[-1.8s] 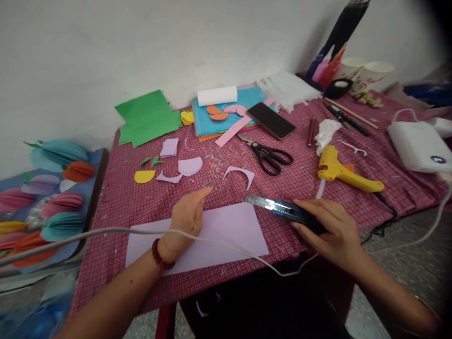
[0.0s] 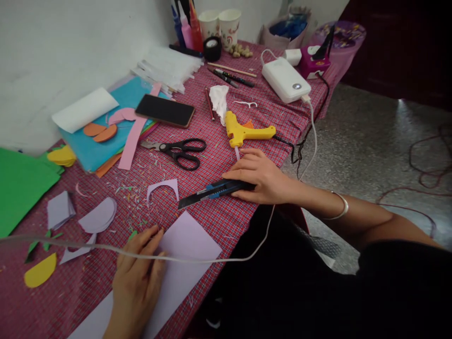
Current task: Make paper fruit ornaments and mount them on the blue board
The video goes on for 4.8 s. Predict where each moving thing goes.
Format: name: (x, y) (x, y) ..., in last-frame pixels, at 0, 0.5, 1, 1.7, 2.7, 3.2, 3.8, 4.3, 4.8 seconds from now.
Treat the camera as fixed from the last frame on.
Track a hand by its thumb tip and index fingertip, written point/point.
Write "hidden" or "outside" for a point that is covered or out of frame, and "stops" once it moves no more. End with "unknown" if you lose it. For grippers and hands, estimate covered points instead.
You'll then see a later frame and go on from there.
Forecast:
blue and black utility knife: (218, 190) (217, 191) (229, 218) (252, 213) (263, 204) (261, 208) (252, 217) (249, 225) (245, 236)
long lavender paper sheet: (154, 287) (154, 286) (147, 301) (152, 290) (177, 278) (177, 282) stops
left hand: (162, 252)/(166, 233) (164, 255)/(170, 249) (166, 249)/(167, 244) (181, 229)/(173, 243) (215, 240)/(213, 208) (215, 240)/(213, 209) (214, 240)/(214, 208) (213, 238)/(213, 208) (204, 243)/(199, 210)
right hand: (232, 193)/(221, 180) (232, 193)/(221, 181) (240, 219)/(227, 209) (266, 215)/(250, 205) (276, 206)/(261, 198) (275, 210)/(258, 203) (267, 220)/(252, 210) (262, 229)/(247, 218) (263, 238)/(247, 227)

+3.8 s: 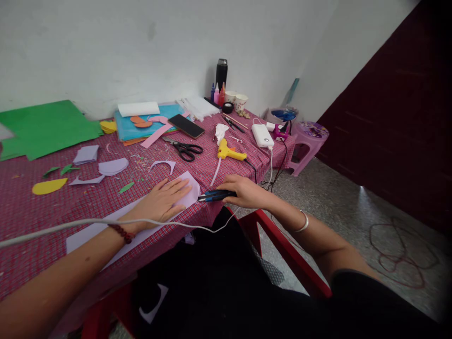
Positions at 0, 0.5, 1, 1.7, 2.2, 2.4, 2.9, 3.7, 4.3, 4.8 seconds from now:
blue and black utility knife: (215, 196) (211, 199) (206, 205) (198, 211) (191, 217) (182, 219) (180, 224) (164, 230) (153, 243) (146, 251)
left hand: (184, 206)/(193, 188) (184, 205)/(192, 187) (177, 204)/(183, 184) (155, 219)/(163, 200) (156, 219)/(164, 200) (156, 219)/(163, 200) (138, 218)/(144, 198) (124, 228)/(128, 206) stops
right hand: (223, 200)/(216, 192) (218, 204)/(211, 196) (216, 209)/(209, 200) (208, 215)/(206, 207) (202, 222)/(200, 212) (191, 225)/(189, 214) (191, 230)/(188, 219) (177, 236)/(173, 224) (167, 248)/(163, 238) (160, 256)/(155, 243)

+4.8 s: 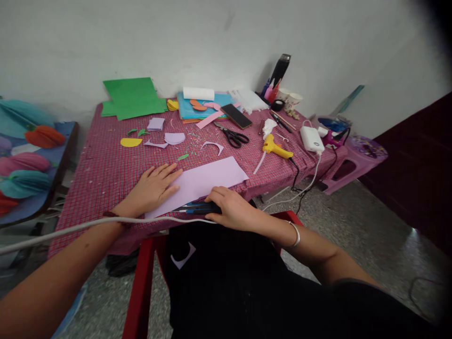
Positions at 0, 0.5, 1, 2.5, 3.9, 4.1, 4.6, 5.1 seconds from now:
blue and black utility knife: (196, 209) (188, 210) (178, 214) (255, 154) stops
long lavender paper sheet: (194, 186) (194, 187) (194, 186) (197, 181) (198, 176) (198, 177) (196, 177) (196, 182)
left hand: (177, 186)/(181, 172) (178, 187)/(181, 172) (178, 186)/(180, 171) (194, 202)/(196, 184) (214, 196)/(202, 185) (206, 194)/(198, 184) (197, 191)/(192, 177) (198, 197)/(194, 179)
right hand: (206, 217)/(204, 205) (197, 219)/(197, 208) (190, 221)/(190, 210) (246, 179)/(235, 176) (224, 183)/(222, 173) (223, 178)/(223, 172) (226, 180)/(224, 172) (226, 181)/(225, 172)

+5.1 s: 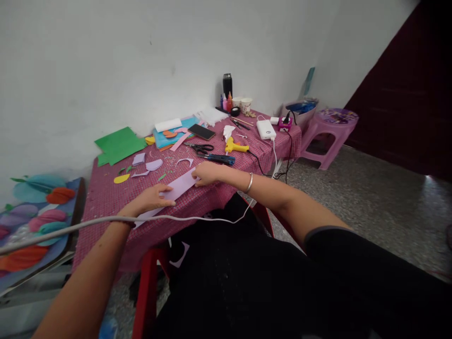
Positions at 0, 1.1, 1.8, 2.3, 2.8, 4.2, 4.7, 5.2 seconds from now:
yellow paper fruit ornament: (150, 140) (150, 140) (150, 140) (148, 137) (154, 154) (164, 163) (165, 167) (166, 169)
right hand: (197, 185)/(196, 179) (198, 182)/(197, 180) (167, 174)/(163, 175) (172, 168)/(167, 172) (165, 156)/(164, 156) (165, 162)/(168, 163) (168, 165)/(168, 165) (167, 167)/(168, 167)

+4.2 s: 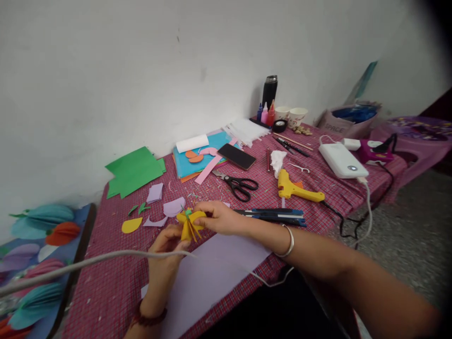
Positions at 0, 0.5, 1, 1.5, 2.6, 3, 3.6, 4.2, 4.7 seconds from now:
yellow paper fruit ornament: (191, 223) (191, 225) (192, 229) (190, 229) (191, 226) (190, 227) (190, 222) (186, 221) (180, 220)
left hand: (188, 238)/(184, 236) (186, 237)/(185, 240) (191, 249)/(189, 236) (182, 233)/(182, 234) (188, 239)/(189, 243) (184, 231)/(176, 244) (183, 233)/(181, 229) (184, 234)/(177, 237) (179, 238)/(181, 236)
right hand: (192, 223)/(197, 224) (196, 222)/(195, 224) (195, 228)/(196, 230) (195, 228)/(199, 229) (196, 225)/(199, 227) (196, 227)/(198, 229) (197, 224)/(197, 225) (194, 231)/(191, 228) (194, 233)/(184, 234)

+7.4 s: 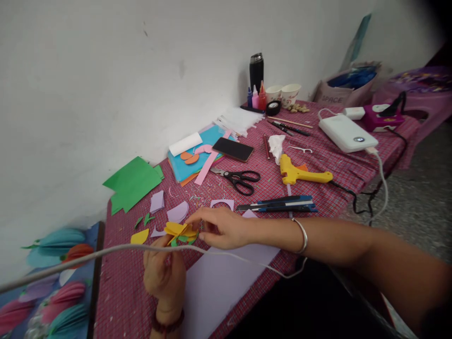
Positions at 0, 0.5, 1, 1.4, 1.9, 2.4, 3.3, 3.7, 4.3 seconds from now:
yellow paper fruit ornament: (180, 233) (187, 231) (192, 237) (191, 234) (193, 232) (194, 234) (194, 234) (198, 238) (201, 246)
left hand: (176, 244)/(175, 246) (185, 242)/(181, 242) (186, 244)/(184, 244) (184, 241)/(184, 242) (189, 239)/(187, 241) (191, 240)/(190, 232) (191, 241)/(190, 239) (199, 245)/(197, 242) (197, 247)/(194, 246)
right hand: (202, 237)/(186, 226) (200, 214)/(194, 213) (196, 236)/(198, 236) (201, 230)/(198, 234) (201, 225)/(204, 231) (199, 230)/(202, 235) (201, 233)/(202, 238) (203, 235)/(208, 237) (206, 244)/(205, 243)

